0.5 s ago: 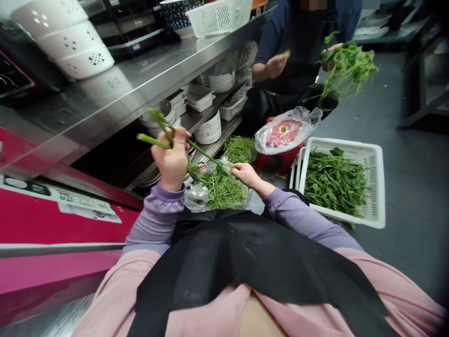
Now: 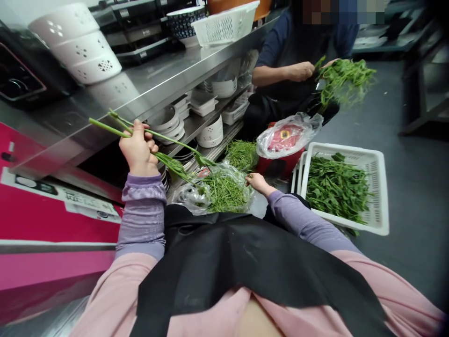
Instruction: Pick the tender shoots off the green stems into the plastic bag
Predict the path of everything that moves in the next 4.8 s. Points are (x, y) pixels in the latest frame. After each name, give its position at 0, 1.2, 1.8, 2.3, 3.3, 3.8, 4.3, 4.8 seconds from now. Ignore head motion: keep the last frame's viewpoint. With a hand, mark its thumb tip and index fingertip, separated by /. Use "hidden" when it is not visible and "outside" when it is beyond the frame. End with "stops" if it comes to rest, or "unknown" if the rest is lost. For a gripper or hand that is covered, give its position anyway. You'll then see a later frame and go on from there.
bunch of long green stems: (160, 153) (167, 154) (154, 152) (169, 158) (172, 156) (185, 159) (202, 166) (203, 181)
left hand: (138, 114)/(144, 129) (153, 116)/(153, 131) (129, 114)/(137, 126) (155, 122)/(156, 135) (160, 122)/(161, 135) (176, 128)/(177, 141) (205, 142)/(205, 150) (207, 156)/(206, 162)
right hand: (246, 177)/(245, 177) (223, 176)/(222, 175) (238, 183)/(237, 179) (226, 173)/(219, 181) (225, 170)/(221, 174) (234, 168)/(237, 170) (221, 173)/(222, 177) (248, 168)/(250, 171)

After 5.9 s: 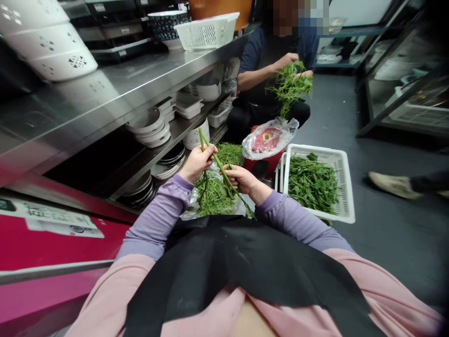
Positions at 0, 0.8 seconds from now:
bunch of long green stems: (218, 164) (173, 149)
left hand: (217, 143)/(216, 152) (160, 126)/(162, 139)

